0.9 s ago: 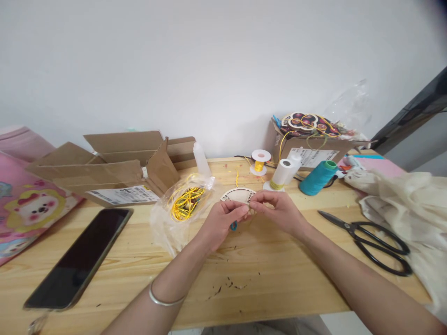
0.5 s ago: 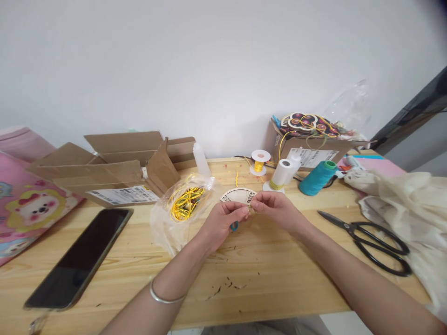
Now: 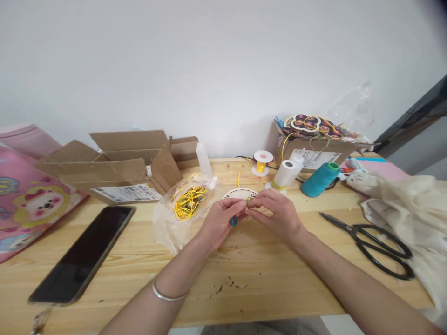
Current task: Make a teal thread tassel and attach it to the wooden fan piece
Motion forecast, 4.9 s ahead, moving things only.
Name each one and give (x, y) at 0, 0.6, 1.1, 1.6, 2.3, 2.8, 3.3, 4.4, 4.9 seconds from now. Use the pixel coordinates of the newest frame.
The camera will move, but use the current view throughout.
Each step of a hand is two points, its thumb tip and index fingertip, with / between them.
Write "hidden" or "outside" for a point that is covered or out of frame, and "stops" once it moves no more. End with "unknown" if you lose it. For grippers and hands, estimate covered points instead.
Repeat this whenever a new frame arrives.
teal thread tassel with thin gold cord: (234, 221) (232, 219) (231, 221) (233, 220) (234, 220) (232, 210) (238, 213) (229, 206) (231, 208)
left hand: (247, 203)/(248, 205) (245, 201)/(244, 208) (244, 200)/(244, 208) (245, 199)/(246, 206) (248, 204)/(251, 205) (247, 203)/(248, 205) (252, 212)/(256, 212) (243, 200)/(245, 200) (247, 202)/(248, 205)
right hand: (248, 210)/(249, 209) (251, 203)/(252, 195) (245, 210)/(250, 207) (251, 204)/(248, 207) (255, 206)/(247, 210) (254, 206)/(250, 210) (256, 201)/(257, 206) (257, 197)/(256, 193) (261, 199)/(255, 201)

